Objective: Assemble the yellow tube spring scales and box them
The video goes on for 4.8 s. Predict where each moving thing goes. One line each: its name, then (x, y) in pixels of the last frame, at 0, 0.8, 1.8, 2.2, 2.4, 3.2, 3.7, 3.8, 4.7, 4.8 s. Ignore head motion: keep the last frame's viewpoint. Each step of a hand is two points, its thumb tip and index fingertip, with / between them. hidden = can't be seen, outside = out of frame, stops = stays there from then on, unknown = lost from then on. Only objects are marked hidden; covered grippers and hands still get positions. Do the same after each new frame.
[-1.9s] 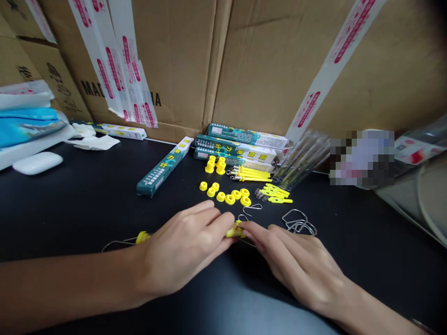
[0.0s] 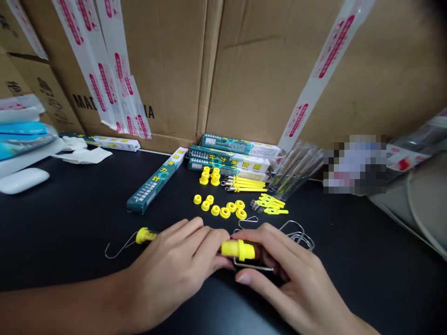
yellow tube spring scale: (196, 243) (195, 256) (190, 271) (190, 272) (191, 270) (214, 237) (223, 215) (224, 214) (244, 210) (242, 206)
left hand: (229, 255)/(224, 245) (227, 261)/(235, 241) (213, 264)/(215, 285) (212, 264)/(218, 281) (226, 270)/(224, 268) (180, 235)/(185, 238) unknown
right hand: (241, 269)/(235, 244) (230, 275)/(245, 277) (230, 303)/(244, 293) (231, 307)/(247, 299) (234, 305)/(248, 289) (258, 251)/(252, 231) (267, 225)/(255, 213) (274, 222)/(256, 212) (297, 225)/(284, 217) (297, 221)/(285, 216)

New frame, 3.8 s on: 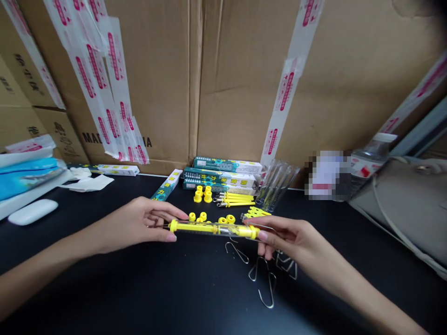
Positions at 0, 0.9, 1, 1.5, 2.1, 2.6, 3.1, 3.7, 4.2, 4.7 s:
yellow tube spring scale: (214, 229) (232, 225) (229, 220) (236, 237) (222, 246) (218, 236) (219, 240) (228, 237) (235, 235) (285, 199)
long teal and white box: (228, 165) (228, 165) (228, 165) (228, 165) (228, 165) (228, 165) (228, 165) (228, 165) (214, 157) (189, 210)
left hand: (176, 238)/(186, 223) (159, 208)/(157, 218) (162, 207)/(160, 218) (190, 264)/(201, 218) (196, 258)/(204, 240) (197, 252)/(199, 236) (208, 255)/(205, 228) (220, 165)/(222, 155) (202, 165)/(196, 152) (168, 219)/(166, 196)
right hand: (254, 232)/(243, 226) (277, 234)/(268, 228) (276, 230)/(268, 226) (270, 235)/(259, 227) (261, 242)/(253, 235) (281, 213)/(265, 225) (265, 219)/(248, 215) (263, 218)/(248, 208) (274, 210)/(258, 202) (314, 184)/(306, 180)

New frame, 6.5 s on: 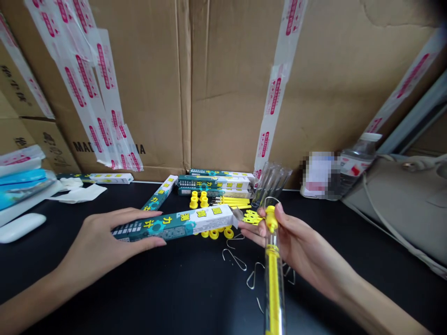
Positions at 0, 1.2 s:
yellow tube spring scale: (273, 274) (244, 274)
long teal and white box: (176, 224) (165, 232)
left hand: (163, 238)/(158, 213) (101, 196)/(128, 202)
right hand: (274, 205)/(261, 215) (265, 219)/(252, 226)

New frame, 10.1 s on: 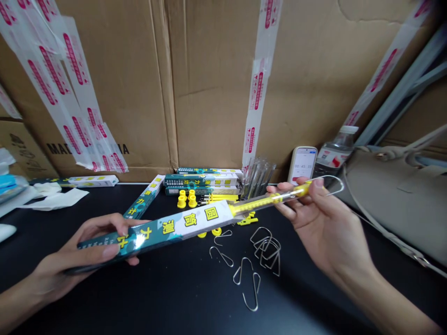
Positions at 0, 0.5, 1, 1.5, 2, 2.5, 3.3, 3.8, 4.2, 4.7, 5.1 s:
yellow tube spring scale: (269, 200) (228, 227) (230, 209) (229, 215) (221, 207) (229, 216) (233, 226) (234, 235) (234, 227) hidden hidden
long teal and white box: (155, 234) (151, 242) (148, 234) (148, 234) (147, 229) (149, 237) (151, 242) (153, 248) (152, 244) (153, 251) (155, 251)
left hand: (125, 250)/(122, 237) (114, 229)/(121, 235) (109, 222)/(117, 230) (106, 221)/(116, 231) (116, 219)/(123, 223) (117, 219)/(124, 231) (118, 223)/(122, 240) (113, 226)/(120, 245) (111, 223)/(122, 243) (112, 232)/(123, 245) (113, 236)/(123, 246)
right hand: (308, 177)/(297, 183) (234, 231)/(231, 216) (265, 200)/(254, 194) (260, 204)/(248, 204) (256, 200)/(261, 207) (244, 214)/(253, 207) (242, 229)/(234, 222) (232, 237)/(236, 221) (237, 233)/(234, 224) (227, 243)/(232, 214) (228, 244)/(228, 226)

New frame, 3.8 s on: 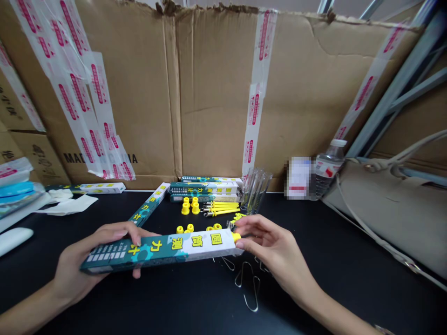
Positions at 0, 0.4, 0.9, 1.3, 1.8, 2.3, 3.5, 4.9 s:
left hand: (129, 228)/(134, 245) (128, 225)/(137, 243) (129, 233)/(138, 245) (130, 237)/(138, 246) (127, 232)/(137, 246) (128, 233)/(139, 244) (129, 239)/(140, 259) (141, 248)/(143, 255)
right hand: (234, 240)/(237, 226) (239, 236)/(236, 228) (230, 245)/(234, 219) (231, 246)/(230, 230) (237, 236)/(235, 219) (237, 233)/(233, 217) (235, 234)/(232, 231) (234, 241)/(226, 221)

